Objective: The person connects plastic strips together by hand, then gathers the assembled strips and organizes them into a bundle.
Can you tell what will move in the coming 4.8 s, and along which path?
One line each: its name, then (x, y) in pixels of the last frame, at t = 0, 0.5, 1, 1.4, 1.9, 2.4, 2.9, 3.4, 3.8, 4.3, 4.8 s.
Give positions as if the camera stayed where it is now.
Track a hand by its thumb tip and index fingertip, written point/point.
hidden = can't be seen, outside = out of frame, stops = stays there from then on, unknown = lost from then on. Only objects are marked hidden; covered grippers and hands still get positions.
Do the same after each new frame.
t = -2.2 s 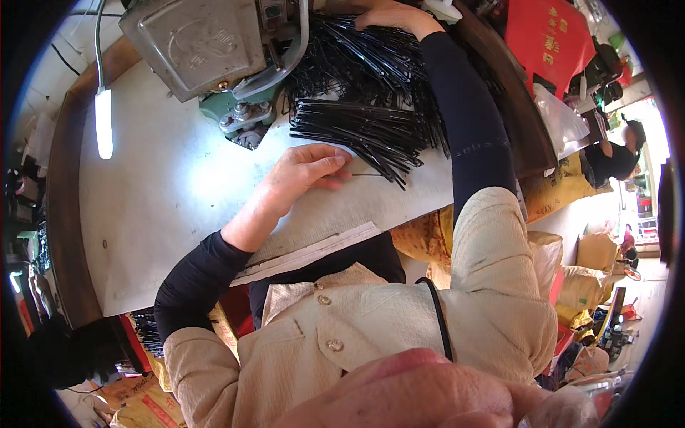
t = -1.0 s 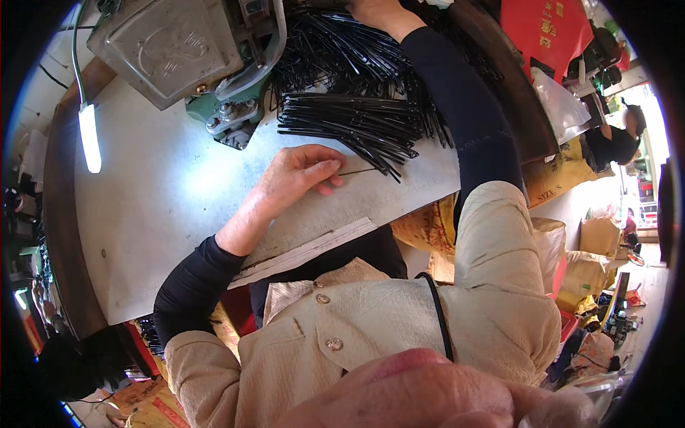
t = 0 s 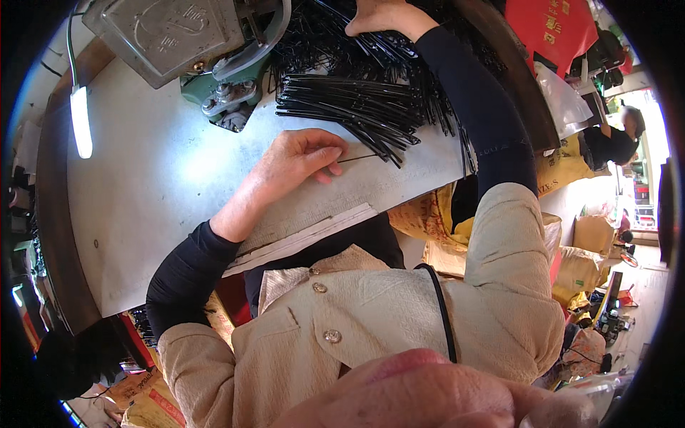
bundle of black plastic strips: (372, 39) (371, 38) (372, 39) (379, 38) (386, 33) (410, 18) outside (453, 102) (283, 116) (297, 123) (297, 126)
left hand: (337, 150)/(343, 147) (337, 153)/(343, 150) (337, 154)/(344, 151) (342, 153)/(349, 149) (363, 29)/(360, 31) outside outside (494, 35)/outside (328, 130)/(288, 85) (339, 132)/(305, 74) (337, 130)/(305, 57)
right hand: (351, 29)/(367, 16) (350, 30)/outside (348, 25)/outside (358, 20)/outside (379, 19)/outside (400, 21)/outside (374, 37)/outside (368, 77)/(467, 13) (277, 181)/(307, 85) (297, 170)/(336, 81) (304, 181)/(331, 83)

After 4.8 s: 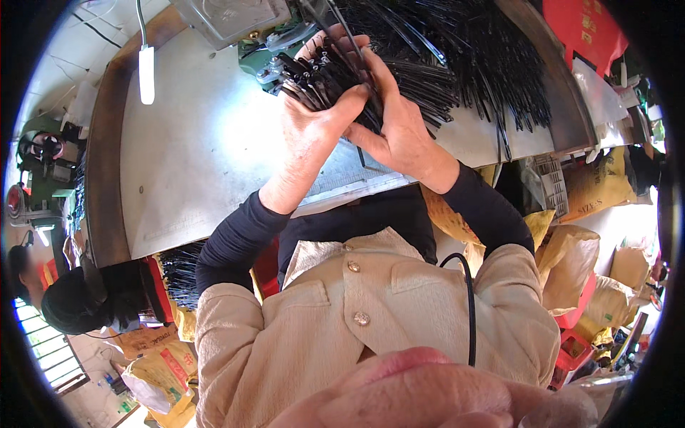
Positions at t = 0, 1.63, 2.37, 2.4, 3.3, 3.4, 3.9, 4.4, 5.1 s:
bundle of black plastic strips: (332, 81) (356, 105) (375, 127) stops
bundle of black plastic strips: hidden hidden (414, 26) (414, 26) (415, 26) (416, 27) (430, 22) (431, 27) (424, 35)
left hand: (367, 87)/(341, 30) (340, 136)/(354, 130) (358, 137)/(365, 145) (358, 139)/(363, 147) (362, 158)/(369, 159) stops
right hand: (339, 136)/(365, 53) (378, 132)/(378, 90) (413, 3)/outside (407, 3)/outside (407, 5)/outside (408, 9)/(416, 1) outside (412, 3)/outside (389, 19)/outside

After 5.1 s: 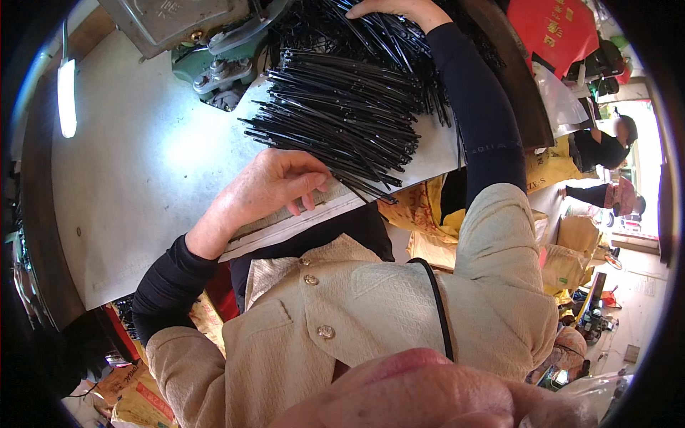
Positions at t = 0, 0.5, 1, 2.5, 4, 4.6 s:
bundle of black plastic strips: (385, 32) (404, 37) (404, 39) (471, 23) (489, 67) (483, 75)
left hand: (321, 178)/(327, 176) (322, 178)/(329, 176) (321, 181)/(326, 179) (391, 45)/(379, 34) (430, 4)/(438, 20) outside/(440, 6)
right hand: (352, 13)/outside (367, 17)/(380, 3) (376, 11)/(383, 12) outside (483, 26)/(476, 3) (498, 44)/(489, 25)

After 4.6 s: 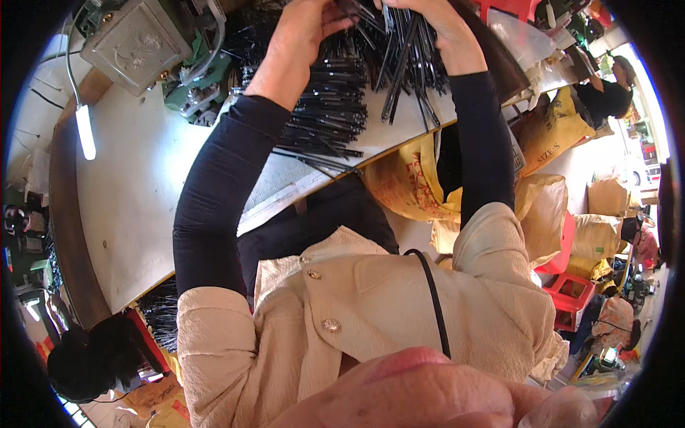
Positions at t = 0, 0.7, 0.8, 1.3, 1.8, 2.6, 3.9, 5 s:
bundle of black plastic strips: (405, 32) (269, 122) (224, 156) (155, 142) (161, 136) (154, 137) (168, 159) (291, 112)
left hand: outside (284, 107)/outside (220, 94)/(169, 41) (144, 158)/(118, 143) (179, 162)/(103, 138) (123, 172)/(100, 148) (102, 189)/(108, 160) (214, 214)/(217, 205)
right hand: outside (220, 86)/(232, 14) (169, 129)/(164, 53) (147, 190)/(130, 151) (152, 183)/(139, 128) (151, 195)/(133, 132) (181, 196)/(155, 157) (294, 45)/(279, 15)

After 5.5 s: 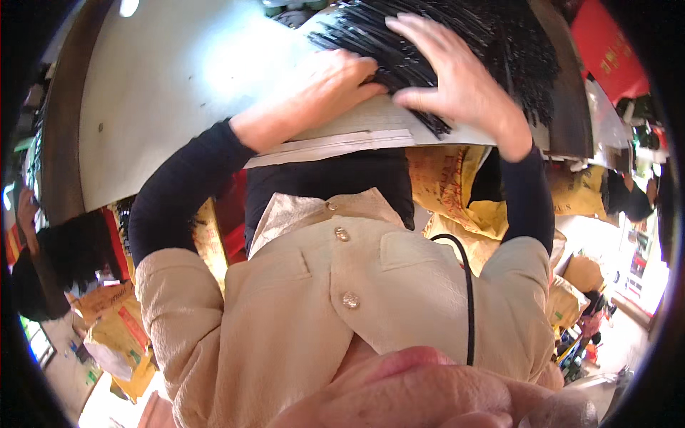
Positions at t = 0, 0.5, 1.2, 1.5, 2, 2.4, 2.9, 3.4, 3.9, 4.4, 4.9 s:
thin bent black wire: hidden hidden (139, 170) (183, 147) hidden hidden hidden hidden hidden hidden hidden
left hand: (377, 91)/(356, 81) (372, 101)/(345, 99) (137, 184)/(146, 174) (167, 126)/(192, 113) (220, 145)/(243, 129) (147, 268)/(158, 276) (149, 239)/(161, 252) (158, 237)/(148, 232) (163, 248)/(155, 242) (161, 243)/(151, 231) (166, 250)/(154, 240)
right hand: (404, 90)/(396, 21) (420, 48)/(402, 17) (373, 57)/(365, 23) (346, 84)/(336, 53) (398, 56)/(386, 51) outside outside outside outside outside outside

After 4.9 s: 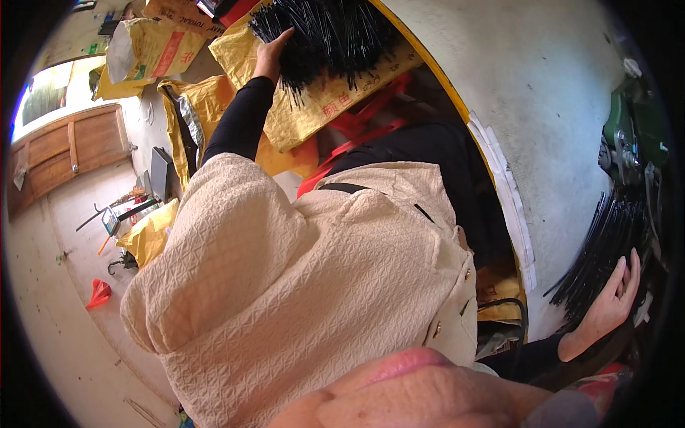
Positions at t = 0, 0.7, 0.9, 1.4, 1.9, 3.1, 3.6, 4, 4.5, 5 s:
bundle of black wire-tipped strips: (288, 47) (291, 50) (282, 54) (282, 52) (270, 62) (254, 73) (285, 55) (280, 63) (301, 65) (307, 68)
left hand: (288, 50)/(292, 32) (287, 55)/(295, 31) (282, 66)/(279, 39) (276, 57)/(281, 35) (262, 45)/(268, 43) (255, 61)/(255, 57) (282, 47)/(281, 48) (271, 47)/(278, 46) (291, 44)/(297, 43) (290, 43)/(304, 40)
right hand: (625, 263)/(632, 251) (621, 256)/(628, 244) (622, 255)/(630, 243) (541, 147)/(540, 112) (525, 121)/(522, 95) (526, 121)/(524, 97) (529, 132)/(529, 110) (376, 54)/(373, 38) (330, 40)/(335, 26) (331, 60)/(320, 45)

